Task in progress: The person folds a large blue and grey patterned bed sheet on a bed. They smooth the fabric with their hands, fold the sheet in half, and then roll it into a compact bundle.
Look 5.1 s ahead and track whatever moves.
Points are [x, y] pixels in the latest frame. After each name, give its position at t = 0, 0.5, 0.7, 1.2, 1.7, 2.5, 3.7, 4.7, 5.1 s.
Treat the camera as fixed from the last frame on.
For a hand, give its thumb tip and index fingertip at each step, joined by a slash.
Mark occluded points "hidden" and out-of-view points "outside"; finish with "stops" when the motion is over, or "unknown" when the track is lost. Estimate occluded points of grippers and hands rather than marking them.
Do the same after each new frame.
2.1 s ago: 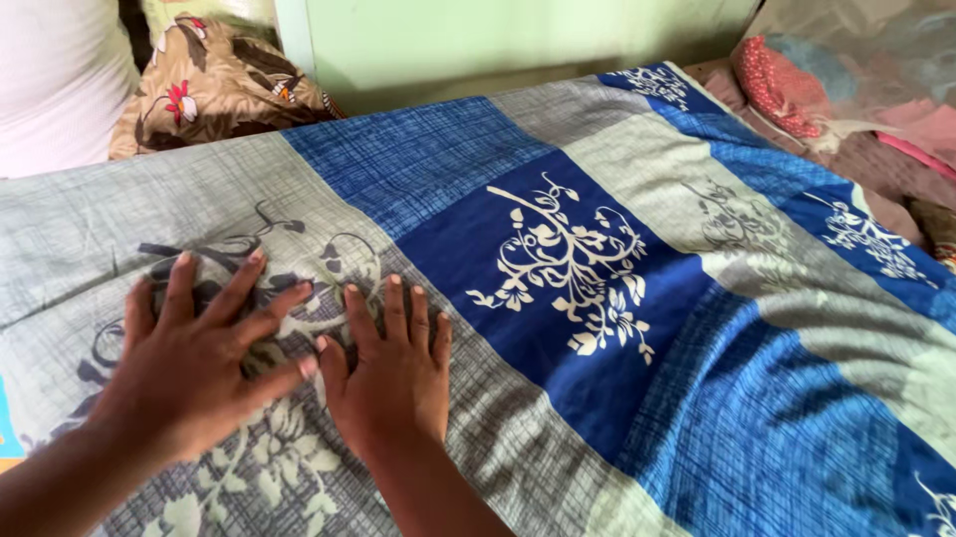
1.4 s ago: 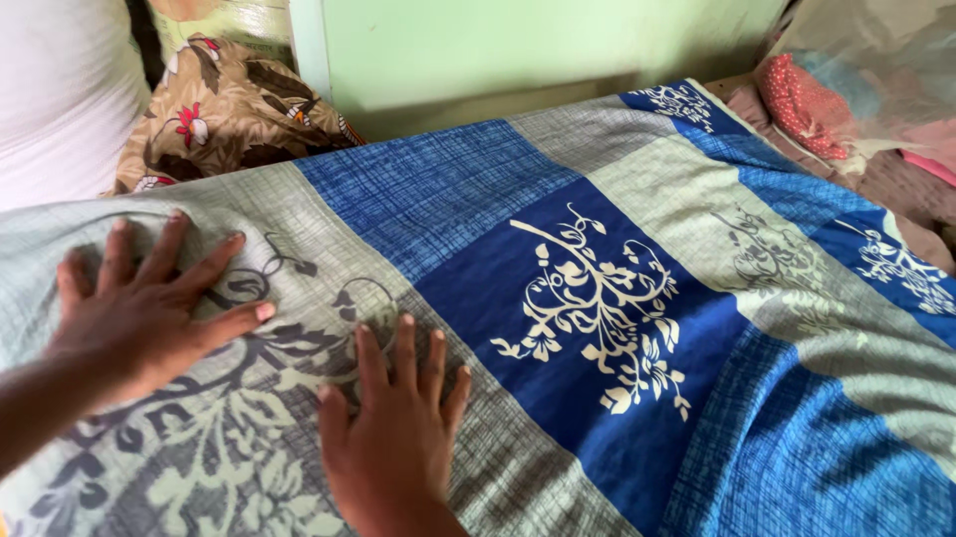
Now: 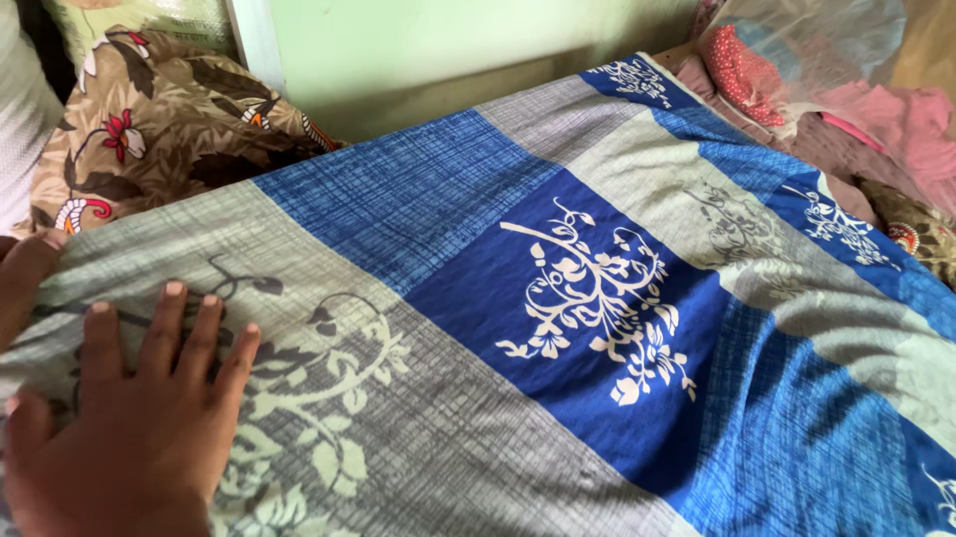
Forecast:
blue and grey patterned bed sheet: [568, 328] [527, 337] [533, 345] [527, 324] [526, 321] [562, 335] [658, 379] [804, 495] [844, 495]
left hand: [25, 379]/[99, 284] [186, 284]/[136, 229] [185, 302]/[129, 238] [131, 280]/[52, 280] [113, 264]/[60, 259] [351, 309]/[320, 250] [479, 351]/[475, 299] [624, 467]/[617, 403] [657, 474]/[647, 415]
right hand: [76, 383]/[119, 308] [152, 402]/[211, 324] [136, 417]/[200, 333] [59, 455]/[149, 353] [57, 427]/[140, 339] [387, 359]/[430, 305] [541, 403]/[576, 345] [708, 514]/[742, 461] outside/[815, 495]

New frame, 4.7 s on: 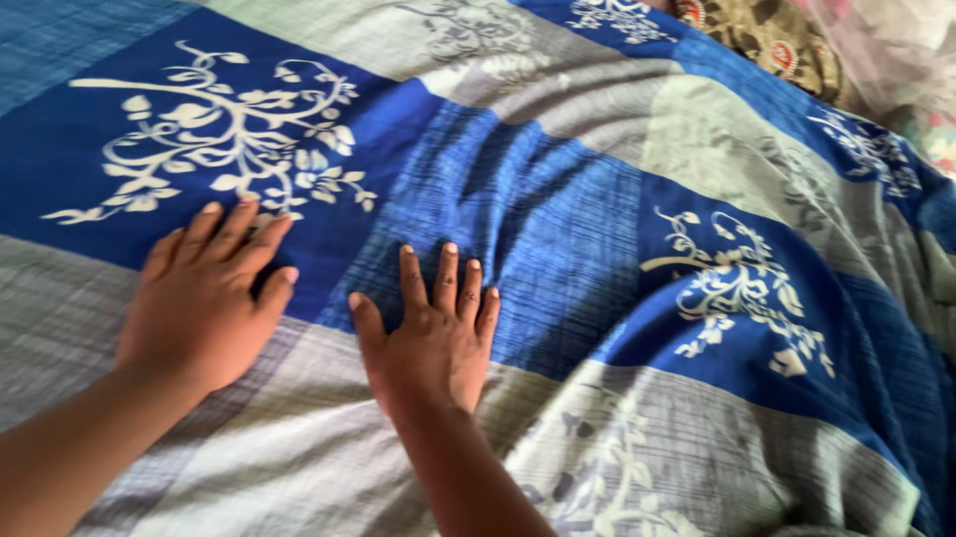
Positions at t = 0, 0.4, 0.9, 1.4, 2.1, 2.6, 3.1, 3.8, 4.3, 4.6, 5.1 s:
blue and grey patterned bed sheet: [478, 261] [517, 253] [543, 262] [530, 282] [600, 306] [624, 317] [612, 323] [677, 384] [725, 411] [763, 442] [818, 497]
left hand: [288, 276]/[280, 214] [336, 278]/[329, 224] [432, 304]/[425, 249] [413, 278]/[408, 224] [516, 331]/[507, 273] [504, 324]/[500, 275] [501, 322]/[498, 280] [632, 404]/[635, 357] [652, 420]/[648, 371] [646, 425]/[657, 374] outside/[834, 516]
right hand: [359, 295]/[415, 243] [431, 308]/[491, 259] [518, 325]/[575, 285] [577, 347]/[631, 319] [603, 367]/[610, 369] [618, 383]/[630, 372] [661, 431]/[651, 416] [660, 447]/[691, 401] [776, 517]/[843, 486] outside/[897, 528] outside

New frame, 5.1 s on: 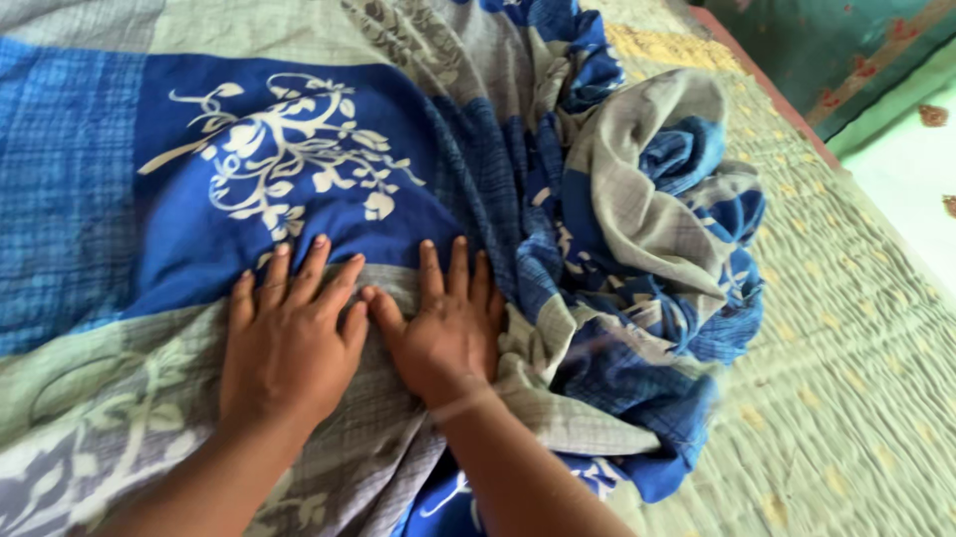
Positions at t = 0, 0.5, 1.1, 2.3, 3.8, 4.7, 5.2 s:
blue and grey patterned bed sheet: [329, 246] [362, 235] [416, 283] [397, 282] [479, 278] [445, 299] [452, 294]
left hand: [365, 303]/[354, 254] [360, 321]/[347, 269] [474, 341]/[490, 298] [493, 326]/[444, 327] [516, 343]/[495, 300] [505, 335]/[482, 291] [502, 326]/[479, 295]
right hand: [368, 292]/[432, 240] [446, 318]/[473, 259] [511, 344]/[528, 298] [547, 351]/[574, 294] [536, 348]/[522, 300] [544, 346]/[533, 320] [549, 350]/[540, 324]

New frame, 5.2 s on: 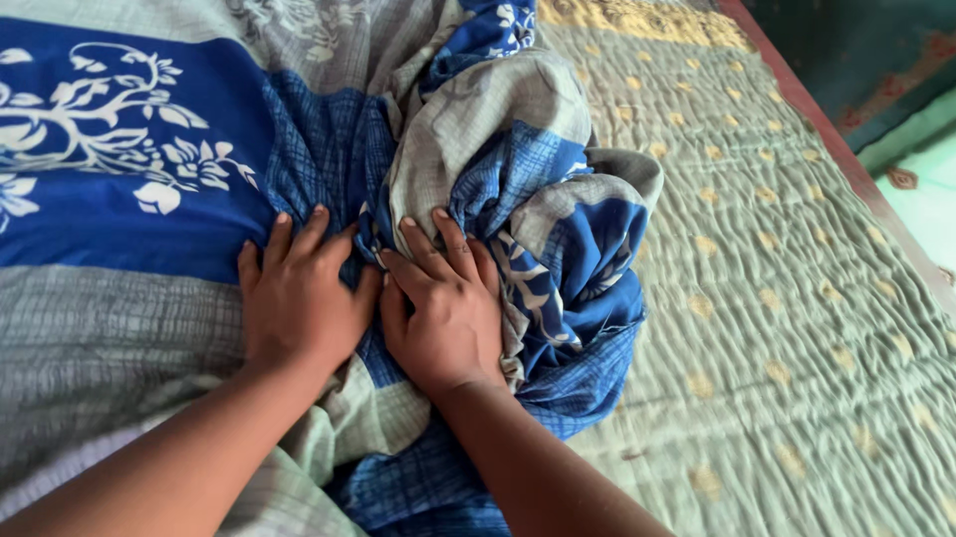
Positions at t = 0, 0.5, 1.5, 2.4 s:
blue and grey patterned bed sheet: [291, 224] [308, 219] [239, 175] [262, 166]
left hand: [366, 264]/[348, 231] [349, 265]/[344, 242] [295, 234]/[306, 200] [297, 223]/[304, 197]
right hand: [393, 286]/[388, 258] [391, 300]/[381, 266] [420, 225]/[410, 170] [482, 241]/[453, 198]

